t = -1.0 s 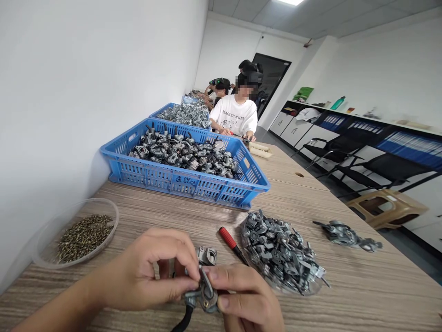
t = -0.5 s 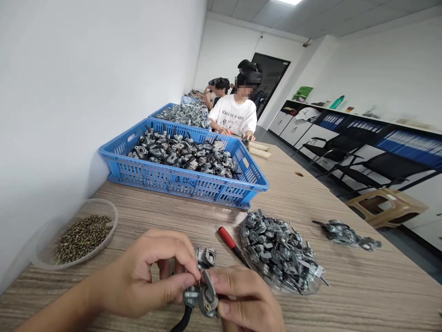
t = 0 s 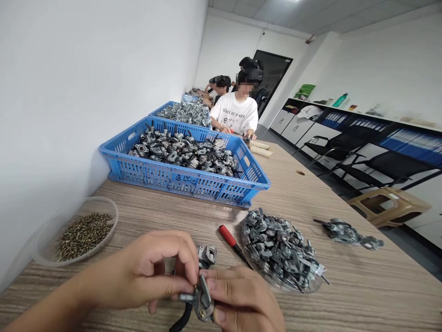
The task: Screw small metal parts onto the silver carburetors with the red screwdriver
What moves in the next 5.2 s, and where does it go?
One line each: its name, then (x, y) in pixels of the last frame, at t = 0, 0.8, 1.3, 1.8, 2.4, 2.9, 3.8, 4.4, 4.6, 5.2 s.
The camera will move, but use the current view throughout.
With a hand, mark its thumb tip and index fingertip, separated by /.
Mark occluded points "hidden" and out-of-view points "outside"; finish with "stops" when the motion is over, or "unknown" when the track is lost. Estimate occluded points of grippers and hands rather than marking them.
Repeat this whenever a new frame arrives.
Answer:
small metal lever plate: (203, 301) (203, 302) (204, 297) (204, 295) (208, 298) (211, 289) (209, 268) (213, 279) (214, 278) (211, 264)
left hand: (190, 291)/(194, 290) (190, 294)/(191, 297) (190, 282)/(197, 291) (189, 274)/(202, 289) (196, 304)/(208, 296) (201, 293)/(207, 284) (198, 272)/(202, 267) (200, 276)/(210, 277) (202, 274)/(209, 275) (201, 260)/(196, 266)

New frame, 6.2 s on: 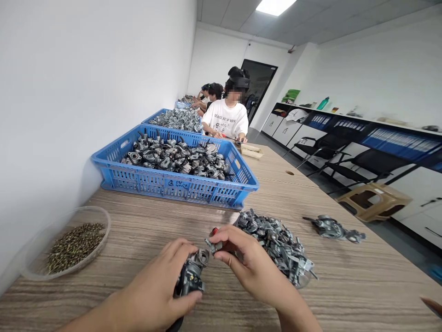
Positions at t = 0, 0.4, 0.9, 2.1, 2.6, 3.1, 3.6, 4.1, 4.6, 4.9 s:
small metal lever plate: (213, 247) (208, 252) (205, 255) (201, 254) (201, 253) (201, 253) (198, 244) (197, 246) stops
silver carburetor with black hose: (191, 276) (191, 281) (190, 282) (188, 277) (189, 278) (189, 277) (186, 267) stops
left hand: (193, 295)/(202, 256) (190, 316)/(202, 255) (190, 306)/(197, 267) (191, 293)/(194, 260) (191, 292)/(194, 261) (190, 292)/(193, 261) (189, 275)/(190, 249) (189, 275)/(192, 239) (190, 277)/(195, 248) (192, 275)/(195, 243)
right hand: (216, 250)/(211, 243) (210, 253)/(207, 248) (207, 257)/(204, 251) (203, 258)/(200, 250) (202, 257)/(200, 250) (200, 261)/(204, 244) (196, 251)/(197, 234) (198, 258)/(196, 234) (203, 244)/(198, 235) (202, 248)/(200, 236)

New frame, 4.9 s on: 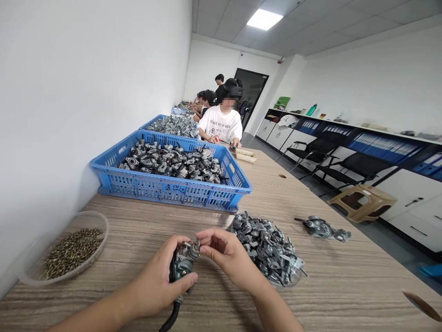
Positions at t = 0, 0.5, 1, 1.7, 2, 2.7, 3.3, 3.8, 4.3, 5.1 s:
small metal lever plate: (194, 249) (197, 255) (197, 256) (197, 258) (197, 259) (197, 259) (199, 262) (200, 264) (201, 263) (200, 267)
silver carburetor with black hose: (182, 267) (184, 272) (184, 274) (182, 276) (182, 277) (181, 276) (182, 278) (184, 276) (185, 267) (184, 270)
red-handled screwdriver: hidden hidden hidden hidden hidden hidden (220, 243) (218, 240) (265, 255) (234, 227)
left hand: (189, 275)/(191, 244) (189, 271)/(195, 243) (190, 265)/(195, 249) (191, 261)/(193, 248) (190, 263)/(195, 247) (194, 262)/(194, 254) (194, 268)/(198, 256) (196, 269)/(198, 258) (198, 270)/(199, 254) (196, 272)/(196, 260)
right hand: (198, 248)/(196, 238) (201, 257)/(198, 245) (199, 256)/(198, 245) (198, 261)/(200, 252) (200, 262)/(201, 253) (198, 263)/(202, 251) (223, 255)/(217, 240) (227, 248)/(215, 231) (265, 226)/(259, 221) (245, 215)/(242, 220)

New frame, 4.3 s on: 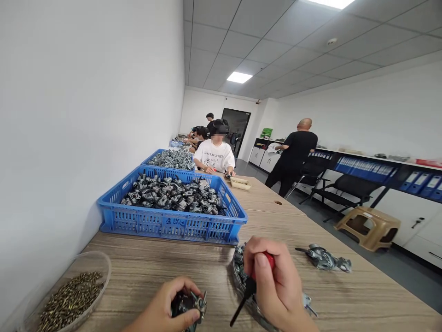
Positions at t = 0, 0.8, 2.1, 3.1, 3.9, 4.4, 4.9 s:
red-handled screwdriver: (253, 281) (224, 255) (216, 251) (213, 258) (216, 257) (221, 264) (224, 262)
left hand: (197, 314)/(198, 295) (195, 316)/(195, 303) (195, 316)/(193, 300) (195, 313)/(192, 296) (195, 311)/(187, 293) (195, 318)/(185, 299) (197, 318)/(187, 301)
right hand: (250, 253)/(245, 249) (232, 243)/(230, 248) (223, 233)/(222, 240) (210, 252)/(200, 246) (210, 246)/(222, 255) (213, 254)/(225, 260) (224, 259)/(227, 261)

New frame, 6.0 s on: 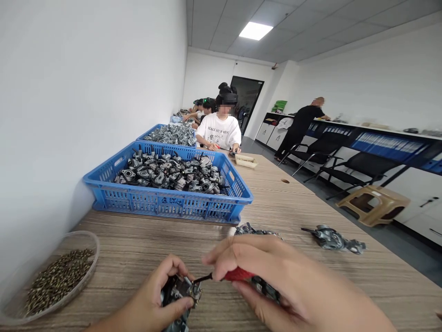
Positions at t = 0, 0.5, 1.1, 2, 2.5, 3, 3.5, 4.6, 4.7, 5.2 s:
small metal lever plate: (195, 291) (196, 292) (195, 293) (195, 297) stops
silver carburetor with black hose: (178, 302) (178, 302) (177, 304) (176, 309) (177, 310) (175, 311) stops
red-handled screwdriver: (224, 275) (224, 266) (226, 276) (224, 253) (226, 252) (229, 258) (222, 256) (216, 263) (222, 265) (221, 274)
left hand: (193, 302)/(186, 281) (191, 305)/(192, 281) (190, 306)/(197, 286) (187, 310)/(191, 287) (188, 310)/(190, 292) (193, 307)/(189, 297) (188, 312)/(190, 284) (188, 314)/(191, 293) stops
right hand: (240, 278)/(219, 284) (200, 271)/(204, 255) (240, 276)/(222, 271) (218, 235)/(230, 242) (225, 241)/(232, 247) (246, 262)/(236, 261) (230, 258)/(219, 246) (219, 257)/(218, 255) (211, 257)/(227, 256) (216, 268)/(225, 277)

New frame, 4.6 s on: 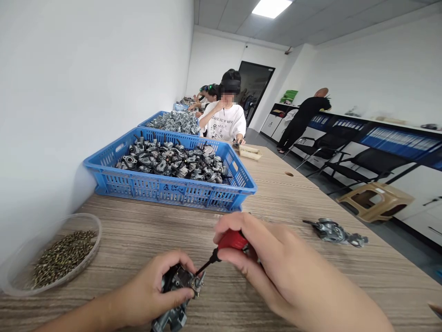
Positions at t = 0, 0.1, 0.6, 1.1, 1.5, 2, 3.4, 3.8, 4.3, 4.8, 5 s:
red-handled screwdriver: (222, 250) (228, 252) (227, 261) (227, 259) (227, 247) (226, 246) (227, 260) (228, 253) (229, 254) (228, 248) (226, 249)
left hand: (189, 295)/(193, 276) (189, 296)/(193, 276) (189, 294)/(193, 275) (189, 294)/(192, 274) (189, 295)/(191, 255) (189, 296)/(191, 260) (189, 295)/(192, 275) (189, 295)/(192, 276) (189, 296)/(191, 277) (189, 296)/(191, 278) (192, 294)/(192, 281)
right hand: (225, 245)/(224, 242) (217, 244)/(233, 244) (222, 255)/(231, 265) (236, 260)/(225, 263) (231, 248)/(224, 238) (221, 250)/(219, 230) (230, 261)/(230, 267) (221, 247)/(236, 252) (228, 252)/(236, 257) (224, 245)/(230, 245) (226, 248)/(224, 238)

